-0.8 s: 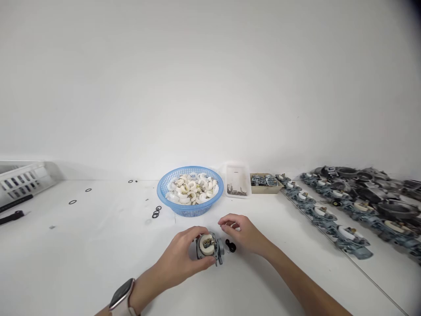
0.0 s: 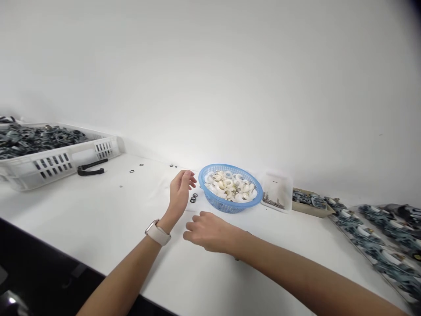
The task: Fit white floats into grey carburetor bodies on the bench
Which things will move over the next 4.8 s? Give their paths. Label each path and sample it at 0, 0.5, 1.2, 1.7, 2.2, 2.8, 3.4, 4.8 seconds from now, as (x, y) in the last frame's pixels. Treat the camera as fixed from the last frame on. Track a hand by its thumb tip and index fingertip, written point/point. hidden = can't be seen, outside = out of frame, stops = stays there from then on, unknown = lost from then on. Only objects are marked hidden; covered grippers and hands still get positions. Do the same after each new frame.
left hand: (189, 171)/(196, 177) (179, 165)/(187, 171) (250, 252)/(253, 241) (249, 249)/(252, 243) (248, 249)/(251, 243) (249, 248)/(252, 241) (249, 248)/(252, 241) (250, 248)/(249, 241)
right hand: (203, 233)/(198, 241) (198, 236)/(189, 244) (261, 234)/(260, 231) (259, 237)/(254, 236) (260, 237)/(259, 230) (258, 237)/(258, 233) (259, 239)/(253, 234) (259, 250)/(253, 241)

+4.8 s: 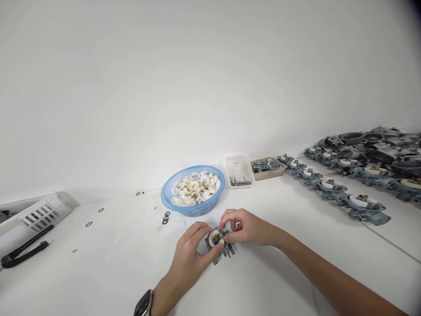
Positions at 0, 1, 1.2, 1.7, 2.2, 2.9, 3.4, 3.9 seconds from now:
grey carburetor body with white float: (219, 242) (230, 243) (289, 230) outside outside outside outside outside
left hand: (219, 242)/(217, 236) (200, 230)/(204, 229) (197, 232)/(202, 229) (203, 242)/(208, 236) (204, 243)/(207, 235) (205, 245)/(208, 235) stops
right hand: (225, 241)/(220, 234) (235, 265)/(220, 230) (294, 243)/(286, 211) outside (407, 235)/(414, 221) (406, 235)/(410, 221) (403, 232)/(408, 217) (398, 229)/(402, 216)

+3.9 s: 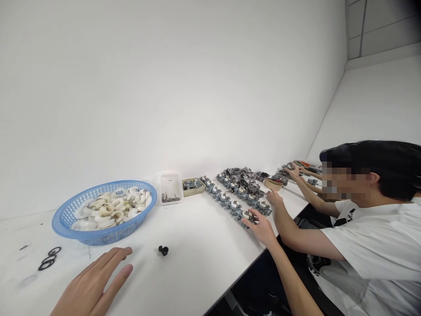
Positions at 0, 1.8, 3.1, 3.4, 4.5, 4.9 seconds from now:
small black plastic part: (163, 250) (163, 250) (164, 254) (161, 247) (146, 257) (147, 256)
left hand: (125, 266)/(131, 255) (123, 275)/(128, 255) unknown
right hand: (244, 218)/(246, 211) (257, 217)/(260, 213) (159, 255)/(159, 244) (161, 249)/(154, 249) (146, 263)/(139, 246) (148, 254)/(142, 247)

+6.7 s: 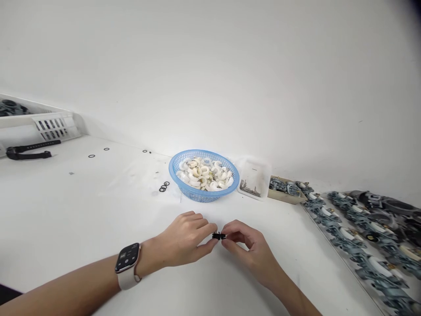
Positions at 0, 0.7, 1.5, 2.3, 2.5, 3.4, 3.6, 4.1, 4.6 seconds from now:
small black plastic part: (219, 236) (220, 235) (222, 245) (221, 253) stops
grey carburetor body: hidden hidden (67, 158) (106, 153) (204, 272) (227, 240) (224, 248) (220, 246) (210, 245)
white plastic float: hidden hidden hidden hidden hidden hidden hidden (224, 176) (222, 186)
left hand: (215, 239)/(215, 235) (216, 237)/(216, 233) (186, 196)/(183, 191) (119, 163)/(115, 146) (185, 254)/(192, 206) (227, 260)/(231, 224) (229, 261)/(235, 228) (230, 262)/(233, 228) (229, 247)/(226, 214)

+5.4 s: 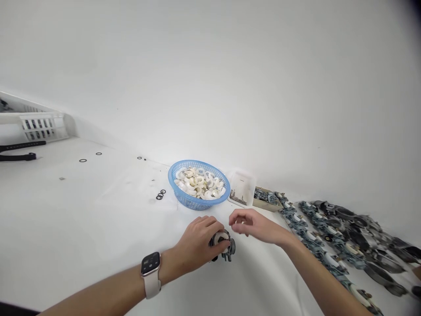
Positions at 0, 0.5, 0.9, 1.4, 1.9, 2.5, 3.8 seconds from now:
grey carburetor body: (225, 246) (228, 249) (226, 251) (222, 245) (225, 245) (223, 243) (236, 246)
thin metal hinge pin: hidden hidden hidden hidden hidden (234, 197) (233, 231)
left hand: (225, 242)/(223, 236) (225, 237)/(225, 237) (224, 240)/(227, 235) (227, 249)/(225, 229) (225, 250)/(225, 235) (229, 250)/(220, 236) (223, 244)/(224, 233)
right hand: (231, 226)/(231, 229) (229, 234)/(227, 240) (229, 237)/(224, 239) (234, 241)/(230, 238) (247, 199)/(245, 202) (233, 197)/(235, 195) (234, 228)/(231, 228)

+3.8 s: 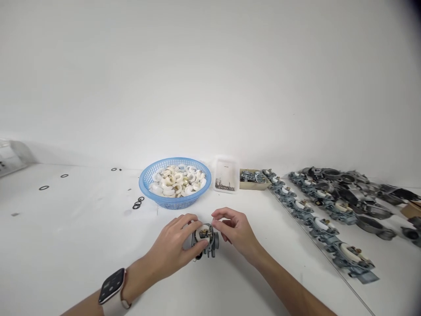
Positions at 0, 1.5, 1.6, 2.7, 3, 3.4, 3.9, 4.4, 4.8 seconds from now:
small black plastic part: (199, 256) (199, 256) (199, 256) (199, 256) (199, 256) (199, 256) (196, 253) (196, 247) (196, 240)
grey carburetor body: (207, 241) (206, 239) (206, 239) (379, 224) (377, 230) (376, 236) hidden hidden hidden
white plastic float: (203, 233) (203, 232) (203, 232) (382, 220) (379, 226) (377, 231) hidden hidden hidden
thin metal hinge pin: (212, 222) (210, 231) (210, 231) hidden hidden hidden hidden hidden hidden
left hand: (203, 239)/(204, 227) (203, 238)/(203, 228) (203, 237)/(203, 228) (197, 253)/(201, 228) (196, 248)/(201, 227) (192, 248)/(202, 232) (196, 258)/(201, 241) (191, 249)/(192, 250) (194, 241)/(194, 241)
right hand: (211, 220)/(212, 219) (212, 236)/(210, 228) (211, 236)/(210, 230) (360, 226)/(366, 204) unknown

